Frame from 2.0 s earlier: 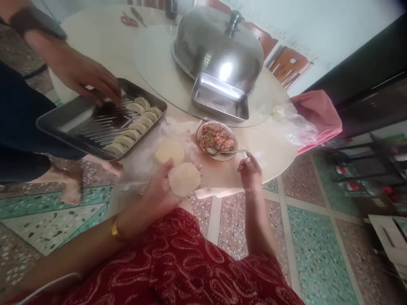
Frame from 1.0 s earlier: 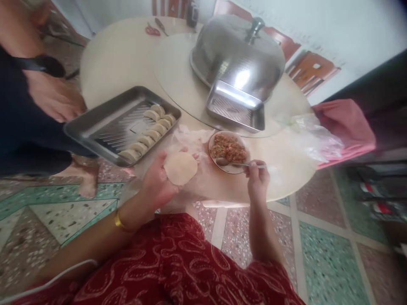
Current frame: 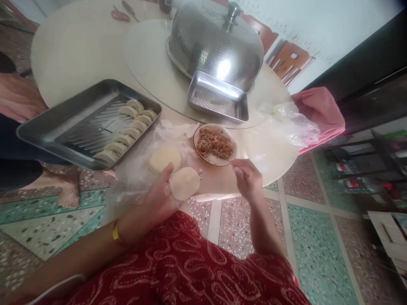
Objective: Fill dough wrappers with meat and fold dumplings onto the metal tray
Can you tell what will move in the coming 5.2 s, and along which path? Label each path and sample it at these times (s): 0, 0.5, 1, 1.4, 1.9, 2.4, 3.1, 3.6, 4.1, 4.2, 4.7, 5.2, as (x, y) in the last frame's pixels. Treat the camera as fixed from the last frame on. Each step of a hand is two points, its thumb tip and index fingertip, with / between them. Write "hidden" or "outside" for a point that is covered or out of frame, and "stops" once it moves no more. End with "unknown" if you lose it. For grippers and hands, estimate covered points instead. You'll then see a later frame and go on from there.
round dough dumpling wrapper: (185, 183) (185, 184) (186, 185) (189, 184) (190, 183) (189, 183) (191, 184) (194, 184) (199, 177) (197, 177) (196, 181) (194, 181)
metal spoon: (226, 161) (220, 158) (226, 164) (226, 163) (224, 164) (225, 165) (231, 164) (230, 163) (223, 167) (222, 171) (221, 182) (224, 186)
left hand: (174, 164)/(195, 167) (176, 165)/(196, 168) (177, 166)/(197, 169) (181, 167)/(200, 171) (183, 165)/(200, 170) (181, 166)/(199, 170) (183, 167)/(201, 170) (187, 166)/(203, 170) (191, 159)/(208, 162) (189, 160)/(206, 162) (186, 161)/(207, 165) (183, 160)/(205, 165)
right hand: (233, 168)/(226, 163) (225, 169)/(217, 167) (233, 168)/(227, 166) (237, 168)/(230, 164) (232, 172)/(225, 168) (232, 170)/(226, 167) (238, 173)/(234, 169) (241, 169)/(236, 166) (243, 168)/(236, 169) (240, 173)/(233, 172) (236, 194)/(231, 192) (241, 201)/(235, 199)

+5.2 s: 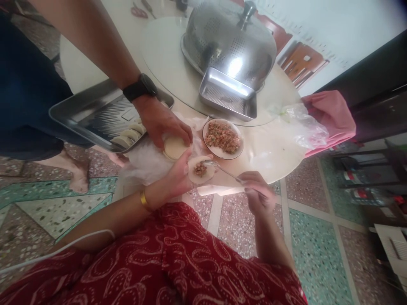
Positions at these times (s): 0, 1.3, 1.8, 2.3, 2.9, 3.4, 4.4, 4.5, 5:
round dough dumpling wrapper: (201, 170) (201, 182) (203, 177) (204, 172) (203, 169) (203, 167) (193, 171) stops
metal spoon: (230, 175) (246, 185) (240, 156) (232, 148) (227, 147) (239, 165) (220, 177) (224, 178) (209, 209)
left hand: (192, 149)/(212, 156) (193, 163)/(210, 166) unknown
right hand: (246, 190)/(240, 187) (260, 191)/(262, 187) (257, 164)/(256, 161) (239, 155)/(235, 151) (238, 148)/(233, 149) (252, 171)/(248, 168) (239, 191)/(233, 188) (243, 192)/(239, 189) (229, 224)/(222, 219)

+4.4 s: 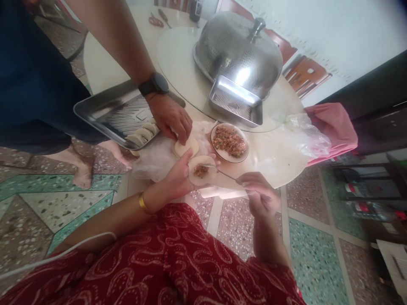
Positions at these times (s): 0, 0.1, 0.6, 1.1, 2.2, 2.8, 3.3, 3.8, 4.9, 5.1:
round dough dumpling wrapper: (202, 171) (201, 172) (202, 171) (197, 184) (216, 178) (218, 201) (226, 185) (228, 180) (229, 174) (228, 171)
metal spoon: (230, 177) (232, 179) (211, 218) hidden (245, 164) (249, 159) stops
left hand: (193, 150)/(214, 156) (192, 150)/(213, 156) (191, 151)/(208, 154) (190, 159)/(214, 166) (212, 156)/(230, 164) (217, 182)/(231, 189) (218, 171)/(234, 174) (220, 162)/(239, 167) (216, 150)/(243, 164) (217, 149)/(240, 159)
right hand: (247, 191)/(242, 188) (251, 193)/(248, 189) (240, 220)/(236, 213) (238, 258)/(217, 259) (252, 172)/(251, 166) (229, 193)/(227, 195) (288, 175)/(280, 166) (294, 174)/(282, 165) (270, 199)/(257, 181) (290, 175)/(278, 165)

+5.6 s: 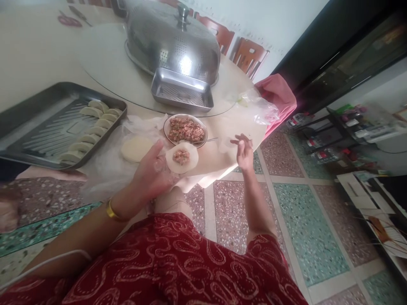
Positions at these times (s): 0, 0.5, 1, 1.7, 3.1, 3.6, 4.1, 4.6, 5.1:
round dough dumpling wrapper: (182, 158) (182, 158) (184, 161) (195, 171) (197, 182) (198, 182) (194, 180) (185, 174) (186, 176)
left hand: (165, 140)/(191, 144) (167, 140)/(192, 143) (168, 142)/(189, 144) (180, 149)/(204, 155) (183, 156)/(208, 172) (182, 155)/(209, 170) (179, 153)/(208, 169) (171, 147)/(200, 159) (179, 152)/(203, 163)
right hand: (242, 142)/(232, 141) (206, 188)/(196, 166) (185, 202)/(172, 183) (237, 139)/(228, 139) (214, 166)/(191, 162) (225, 163)/(199, 161) (230, 162)/(207, 155) (204, 185)/(201, 178) (192, 187)/(191, 186)

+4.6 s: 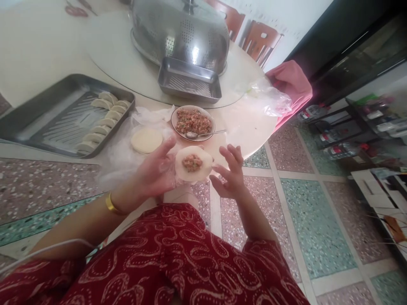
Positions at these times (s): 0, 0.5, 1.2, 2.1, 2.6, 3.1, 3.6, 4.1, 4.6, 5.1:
round dough dumpling wrapper: (193, 164) (194, 166) (190, 168) (196, 164) (195, 164) (195, 156) (184, 156) (181, 158) (175, 162) (170, 163)
left hand: (179, 136)/(208, 149) (187, 141)/(211, 153) (197, 171)/(202, 179) unknown
right hand: (212, 175)/(209, 168) (199, 177)/(199, 176) (189, 185)/(187, 185) (197, 168)/(194, 168) (194, 166)/(191, 153) (196, 159)/(194, 157) (189, 160)/(189, 149) (186, 160)/(182, 154) (176, 165)/(173, 163) (174, 165)/(166, 157)

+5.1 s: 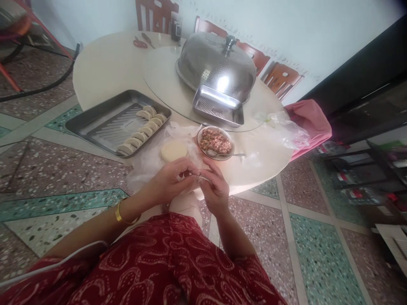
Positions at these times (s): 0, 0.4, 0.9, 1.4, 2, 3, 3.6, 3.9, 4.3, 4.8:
round dough dumpling wrapper: (198, 177) (198, 176) (194, 180) (192, 181) (185, 181) (180, 184) (177, 182) (177, 181) (178, 181) (182, 179)
left hand: (195, 175)/(197, 177) (191, 176)/(190, 176) (189, 174)/(188, 177) (187, 178)/(187, 180) (182, 174)/(182, 176) (177, 183)/(176, 183) (174, 176)/(172, 176) (174, 176)/(172, 174) (176, 179)/(173, 179) (177, 181)/(182, 180)
right hand: (200, 180)/(197, 172) (205, 176)/(201, 172) (197, 181)/(192, 178) (193, 183)/(191, 181) (192, 183)/(188, 178) (186, 186)/(179, 187) (185, 186)/(178, 187) (185, 184)/(175, 178) (184, 184)/(177, 182) (186, 179)/(180, 173)

